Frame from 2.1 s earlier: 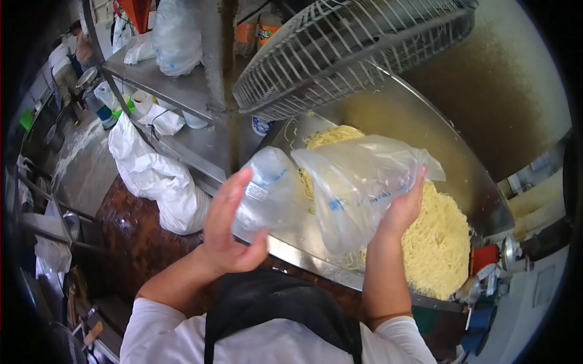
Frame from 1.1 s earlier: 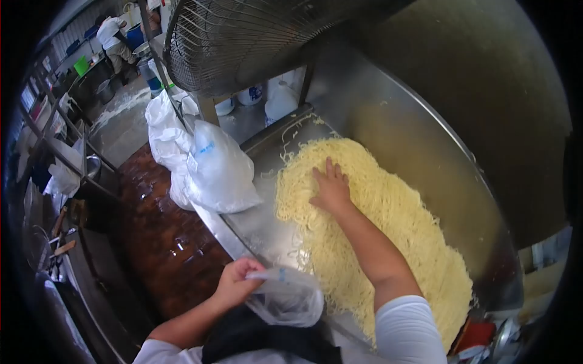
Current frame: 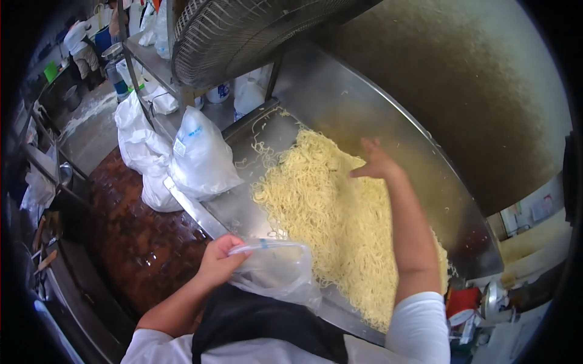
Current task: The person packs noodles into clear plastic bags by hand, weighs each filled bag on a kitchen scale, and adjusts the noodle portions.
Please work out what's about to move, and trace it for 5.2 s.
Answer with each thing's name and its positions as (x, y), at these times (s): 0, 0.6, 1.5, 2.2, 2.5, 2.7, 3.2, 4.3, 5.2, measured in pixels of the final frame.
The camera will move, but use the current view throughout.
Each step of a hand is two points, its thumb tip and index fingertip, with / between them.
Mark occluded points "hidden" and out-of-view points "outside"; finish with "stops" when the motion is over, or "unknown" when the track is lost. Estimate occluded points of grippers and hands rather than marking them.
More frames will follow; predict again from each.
clear plastic bag: (278, 271) (296, 269) (307, 258) (301, 257) (295, 257) (299, 259) (354, 171) (351, 228) (338, 228)
large portion of yellow noodles: (396, 160) (413, 180) (355, 227) (465, 170) (481, 180) (481, 201) (342, 253) (332, 234) (352, 241)
left hand: (248, 254)/(245, 252) (264, 245)/(262, 240) (272, 226)/(270, 223) (268, 211)/(267, 209) (261, 211)/(261, 210) (262, 202)/(264, 207) (325, 114)/(339, 125) (358, 199)/(357, 201) (336, 214)/(331, 213)
right hand: (353, 179)/(365, 144) (476, 159)/(476, 157) (372, 233)/(385, 213) (555, 114)/(549, 105) unknown

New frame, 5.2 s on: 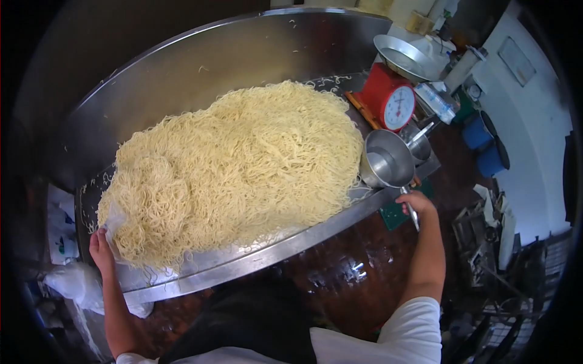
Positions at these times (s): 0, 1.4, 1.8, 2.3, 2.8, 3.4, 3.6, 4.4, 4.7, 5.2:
clear plastic bag: (123, 227) (142, 224) (146, 220) (151, 212) (140, 230) (122, 280) (103, 279) (76, 282) (86, 281) (76, 290)
steel saucepan with long handle: (387, 160) outside outside outside outside hidden hidden hidden hidden hidden
large portion of yellow noodles: (150, 214) hidden hidden hidden hidden hidden hidden (123, 257) (105, 265) (83, 263)
left hand: (100, 231)/(104, 231) (156, 202)/(151, 204) (154, 197)/(149, 198) (156, 194)/(153, 192) (138, 195)/(138, 193) (107, 235)/(110, 233) (94, 242)/(97, 243) (61, 282)/(63, 282) (90, 283)/(80, 267) (54, 279)/(52, 258)
right hand: (398, 202)/(399, 197) outside outside outside outside (249, 363)/(257, 362) (162, 301)/(163, 284) (123, 241)/(119, 233) (89, 273)/(84, 265) (88, 262)/(82, 240)

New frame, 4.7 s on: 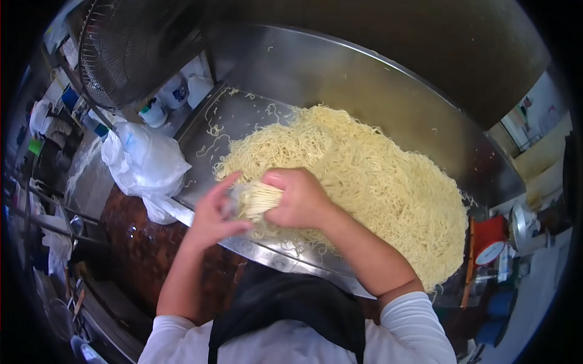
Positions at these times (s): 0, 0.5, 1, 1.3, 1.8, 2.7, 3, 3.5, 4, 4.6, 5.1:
clear plastic bag: (241, 207) (250, 222) (167, 118) (171, 65) outside (292, 179) (292, 205) (253, 190) (235, 193) (236, 197) (241, 182)
large portion of yellow noodles: (258, 200) (248, 180) (181, 66) (203, 32) (353, 6) (330, 164) (316, 200) (272, 191) (260, 194) (231, 150) (242, 131)
left hand: (251, 216)/(243, 185) (216, 178)/(229, 145) (85, 12)/outside unknown
right hand: (270, 211)/(267, 194) (295, 205)/(288, 169) (350, 187)/(354, 174) (376, 200)/(381, 187) (346, 108)/(296, 52) (332, 159)/(335, 134) (323, 190)/(313, 185) (281, 181)/(276, 160) (287, 189)/(283, 177) (280, 201)/(287, 198) (272, 227)/(278, 225)

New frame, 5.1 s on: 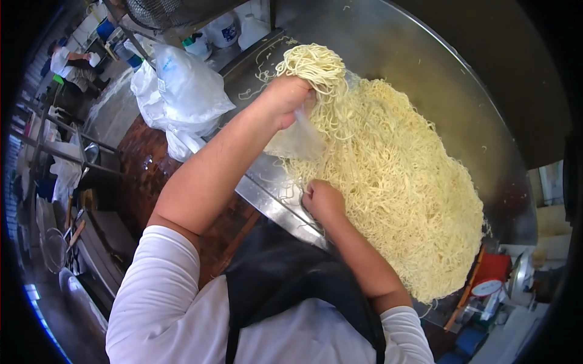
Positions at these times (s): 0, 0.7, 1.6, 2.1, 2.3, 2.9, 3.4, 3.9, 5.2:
clear plastic bag: (296, 138) (283, 164) (268, 160) (246, 164) (244, 159) (262, 151) (248, 157) (260, 169) (252, 163)
large portion of yellow noodles: (312, 82) (288, 100) (290, 157) (275, 163) (276, 156) (267, 149) (249, 157) (276, 166) (263, 164)
small clump of stuck noodle strands: hidden (383, 209) (525, 218) (340, 16) (307, 32) (280, 65) stops
left hand: (324, 74)/(328, 73) (296, 84)/(303, 89) (305, 166)/(307, 145) (286, 178)/(289, 157) (281, 169)/(286, 151) (256, 149)/(265, 121) (222, 131)/(226, 119) (256, 155)/(270, 141) (288, 181)/(297, 156)
right hand: (307, 194)/(313, 192) (405, 210)/(399, 208) unknown

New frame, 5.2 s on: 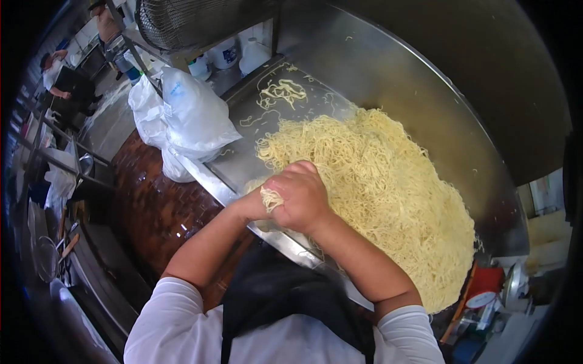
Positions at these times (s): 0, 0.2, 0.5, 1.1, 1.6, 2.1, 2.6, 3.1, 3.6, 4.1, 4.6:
clear plastic bag: (260, 196) (289, 214) (272, 209) (264, 200) (255, 190) (278, 205) (261, 190) (268, 192) (265, 189) (309, 209) (373, 288)
large portion of yellow noodles: (271, 197) (283, 182) (285, 189) (277, 194) (262, 189) (290, 196) (263, 188) (268, 188) (265, 192) (306, 210) (363, 286)
left hand: (294, 213)/(302, 189) (290, 203)/(296, 182) (275, 195)/(277, 184) (242, 204)/(242, 194) (235, 185)/(245, 164) (266, 190)/(264, 185) (246, 186)/(247, 162) (245, 173)/(252, 161) (262, 146)/(266, 149) (305, 167)/(309, 172) (440, 304)/(436, 306)
right hand: (276, 198)/(271, 187) (286, 194)/(286, 177) (365, 189)/(360, 178) (409, 194)/(408, 180) (287, 205)/(294, 186) (340, 187)/(335, 198) (336, 179)/(336, 175) (285, 193)/(291, 185) (271, 176)/(269, 167) (337, 213)/(338, 203) (396, 323)/(391, 315)

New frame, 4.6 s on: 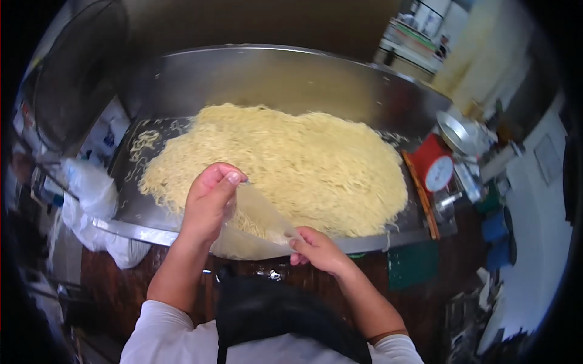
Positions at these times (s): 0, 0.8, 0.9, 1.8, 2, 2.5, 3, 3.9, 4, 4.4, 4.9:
clear plastic bag: (253, 227) (461, 163) (472, 152) (473, 140) stops
large portion of yellow noodles: (246, 232) (450, 184) (463, 171) (466, 140) stops
small handful of yellow noodles: hidden hidden hidden hidden hidden (358, 194) (413, 147) (423, 138) (433, 135) (441, 111) (438, 138)
left hand: (237, 173)/(242, 180) (484, 105)/(480, 111) (494, 97)/(491, 102) (416, 238)/(411, 242) (404, 244)/(396, 243) (363, 200)/(354, 186) (417, 116)/(412, 124) (389, 179)/(383, 175) (391, 166)/(385, 166) (446, 115)/(442, 109) (387, 179)/(379, 173)
right hand: (292, 243)/(287, 239) (505, 168)/(505, 166) (514, 153)/(513, 148) (498, 167)/(494, 161) (490, 174)/(488, 171) (487, 193)/(486, 190) (471, 180)/(470, 178) (440, 133)/(433, 131) (449, 123)/(441, 119) (428, 138)/(418, 117) (461, 113)/(453, 108)

